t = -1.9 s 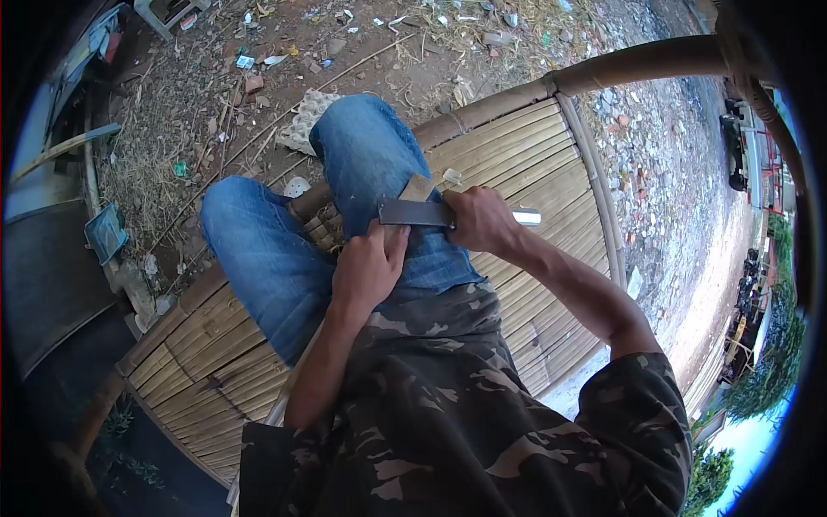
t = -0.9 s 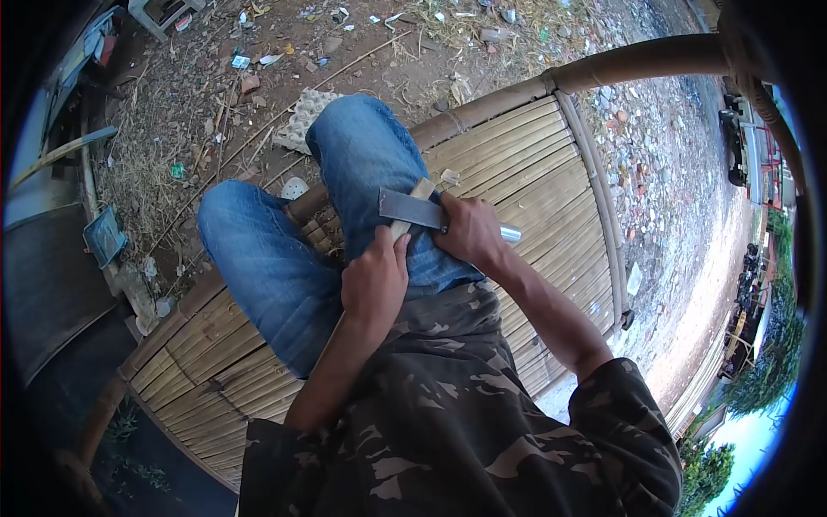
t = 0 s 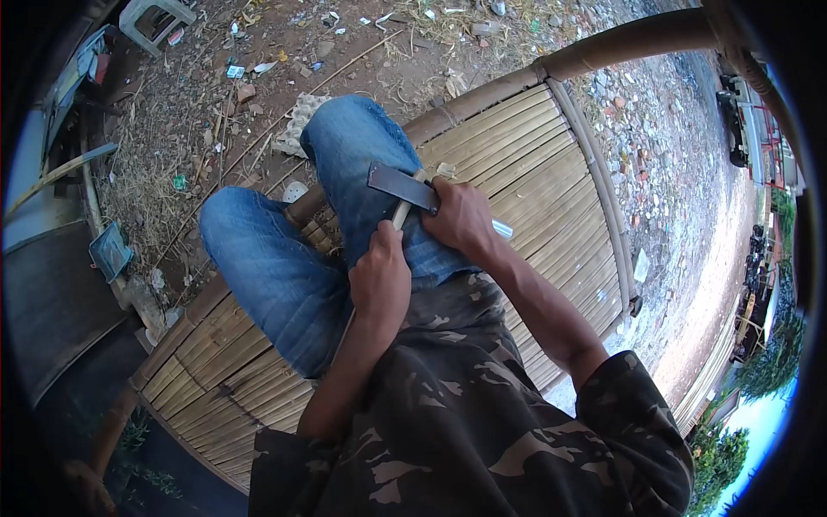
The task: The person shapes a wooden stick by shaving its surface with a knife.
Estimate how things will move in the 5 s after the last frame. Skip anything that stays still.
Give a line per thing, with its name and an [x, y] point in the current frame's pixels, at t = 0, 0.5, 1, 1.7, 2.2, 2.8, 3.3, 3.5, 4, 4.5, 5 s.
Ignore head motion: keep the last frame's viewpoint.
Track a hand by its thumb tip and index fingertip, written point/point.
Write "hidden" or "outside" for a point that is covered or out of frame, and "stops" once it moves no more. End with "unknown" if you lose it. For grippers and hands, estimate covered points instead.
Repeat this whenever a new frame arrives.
long flat bamboo stick: [398, 220] [397, 222] [401, 223] [389, 234] [393, 238] [353, 254] [340, 313] [309, 301] [273, 278] [265, 274] [261, 273]
square-tipped knife with metal handle: [433, 202] [533, 142] [432, 211] [438, 217] [454, 180] [430, 176] [444, 152] [476, 153] [438, 212] [460, 195] [447, 203]
left hand: [400, 233]/[388, 240] [397, 236]/[384, 243] [403, 238]/[391, 245] [393, 240]/[381, 258] [394, 248]/[383, 264] [344, 232]/[362, 266] [354, 333]/[332, 335] [327, 305]/[303, 308] [312, 284]/[289, 264] [320, 255]/[312, 236] [322, 252]/[309, 245]
right hand: [426, 212]/[436, 196] [516, 139]/[523, 147] [419, 214]/[430, 210] [433, 225]/[439, 215] [444, 184]/[451, 186] [396, 191]/[397, 169] [403, 156]/[407, 139] [436, 139]/[441, 123] [412, 214]/[408, 211] [423, 198]/[421, 186] [409, 218]/[408, 200]

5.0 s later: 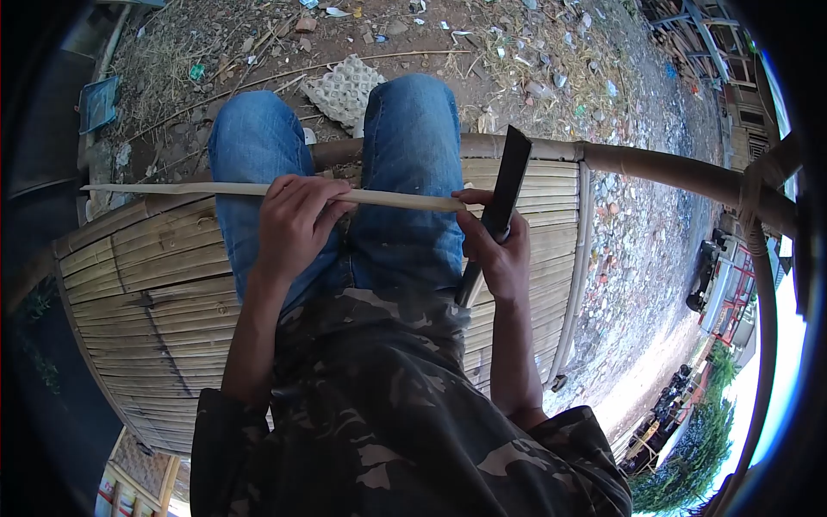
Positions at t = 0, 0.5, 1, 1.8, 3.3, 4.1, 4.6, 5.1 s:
long flat bamboo stick: [278, 190] [261, 188] [258, 188] [259, 188] [234, 188] [302, 191] [316, 193] [321, 190]
square-tipped knife with metal handle: [495, 217] [474, 215] [470, 214] [470, 215] [474, 218] [510, 224] [499, 199] [475, 198]
left hand: [352, 202]/[345, 189] [355, 202]/[343, 194] [363, 200]/[354, 190] [410, 207]/[412, 195] [220, 194]/[220, 181] [321, 204]/[325, 190] [313, 208]/[309, 181] [333, 201]/[326, 176]
right hand: [457, 213]/[460, 197] [452, 205]/[452, 201] [449, 203]/[451, 201] [447, 206]/[449, 199] [448, 208]/[449, 198] [524, 202]/[506, 212] [502, 156]/[494, 180] [472, 155]/[471, 178]

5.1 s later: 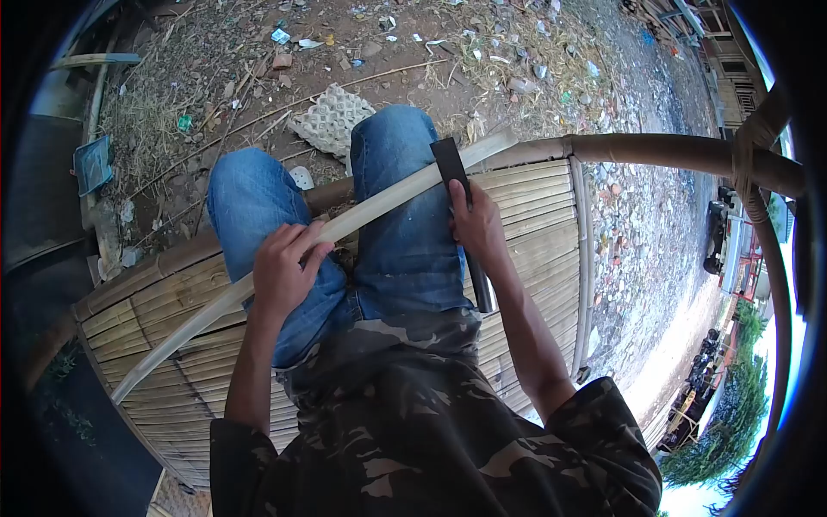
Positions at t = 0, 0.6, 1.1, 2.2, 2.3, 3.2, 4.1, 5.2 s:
long flat bamboo stick: [318, 238] [343, 216] [353, 227] [355, 224] [356, 225] [346, 226] stops
square-tipped knife with metal handle: [465, 220] [525, 234] [558, 214] [541, 220] [505, 230] [490, 234] [511, 225] [553, 221]
left hand: [331, 247]/[321, 224] [377, 217]/[363, 193] [348, 245]/[329, 217] [350, 241]/[330, 217] stops
right hand: [455, 179]/[460, 200] [515, 235]/[517, 218] [564, 205]/[546, 221] [541, 209]/[525, 233] [501, 217]/[496, 243] [481, 223]/[480, 246] [510, 210]/[502, 236] [554, 207]/[538, 235]

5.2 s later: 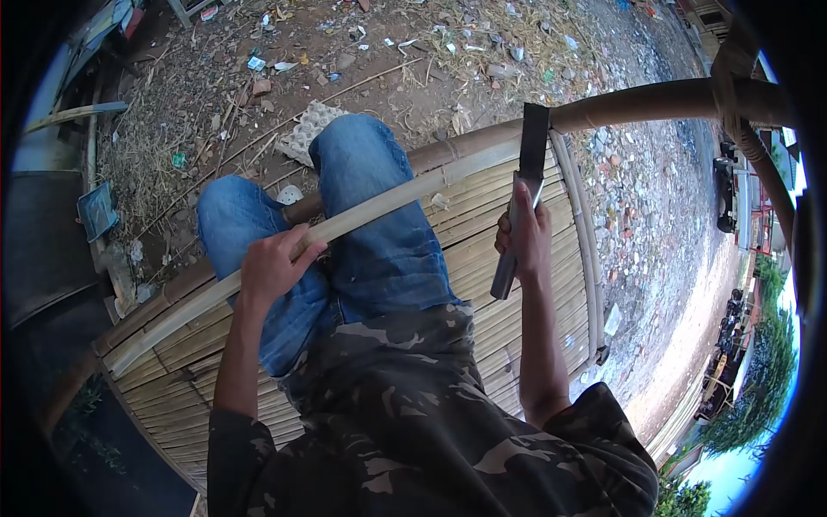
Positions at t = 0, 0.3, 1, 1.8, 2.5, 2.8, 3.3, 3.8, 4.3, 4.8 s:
square-tipped knife with metal handle: [525, 198] [531, 198] [457, 232] [461, 229] [491, 209] [505, 207] [463, 229] [454, 236] [481, 216] [519, 204]
right hand: [522, 183]/[512, 215] [529, 183]/[517, 208] [525, 184]/[513, 210] [456, 214]/[462, 238] [486, 197]/[482, 221] [502, 194]/[494, 218] [451, 217]/[457, 241] [442, 227]/[452, 253] [474, 205]/[473, 231] [505, 196]/[493, 221]

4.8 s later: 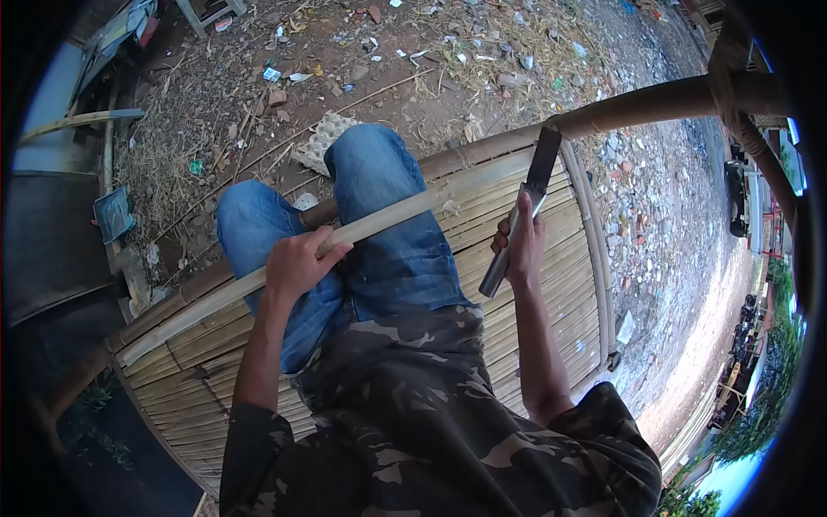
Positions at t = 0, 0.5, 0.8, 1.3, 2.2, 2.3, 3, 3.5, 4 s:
long flat bamboo stick: [331, 240] [336, 239] [337, 237] [341, 239] [346, 235] stops
square-tipped knife with metal handle: [526, 207] [508, 216] [500, 219] [571, 200] [471, 232] [487, 223] [529, 215] [525, 218] [544, 205]
right hand: [512, 199]/[501, 224] [504, 205]/[494, 227] [498, 203]/[492, 228] [584, 189]/[558, 202] [464, 221]/[465, 244] [487, 211]/[481, 235] [536, 199]/[520, 224] [527, 204]/[517, 229] [547, 192]/[536, 216]

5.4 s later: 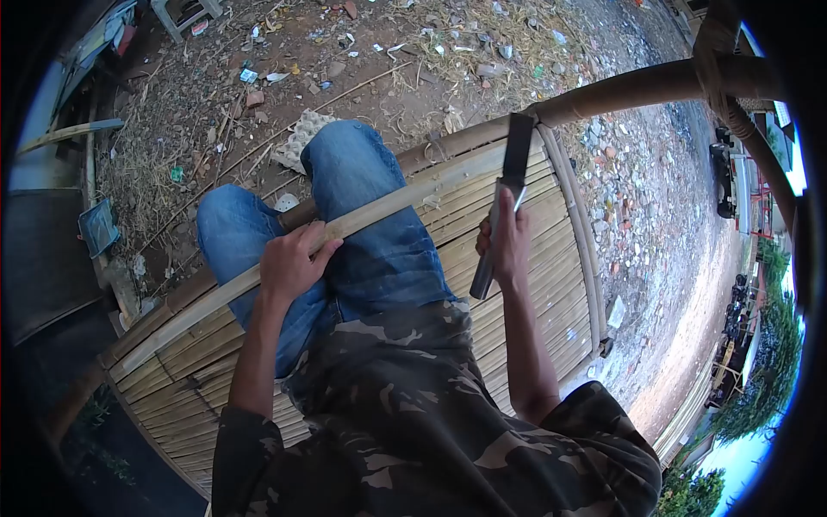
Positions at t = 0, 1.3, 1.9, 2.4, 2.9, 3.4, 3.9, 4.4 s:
square-tipped knife with metal handle: [505, 203] [451, 236] [452, 235] [515, 204] [483, 214] [442, 236] [506, 204] [451, 237]
right hand: [505, 189]/[494, 217] [444, 224]/[447, 252] [443, 225]/[449, 252] [516, 193]/[500, 215] [482, 203]/[477, 233] [435, 228]/[439, 253] [510, 191]/[496, 219] [445, 226]/[447, 253]

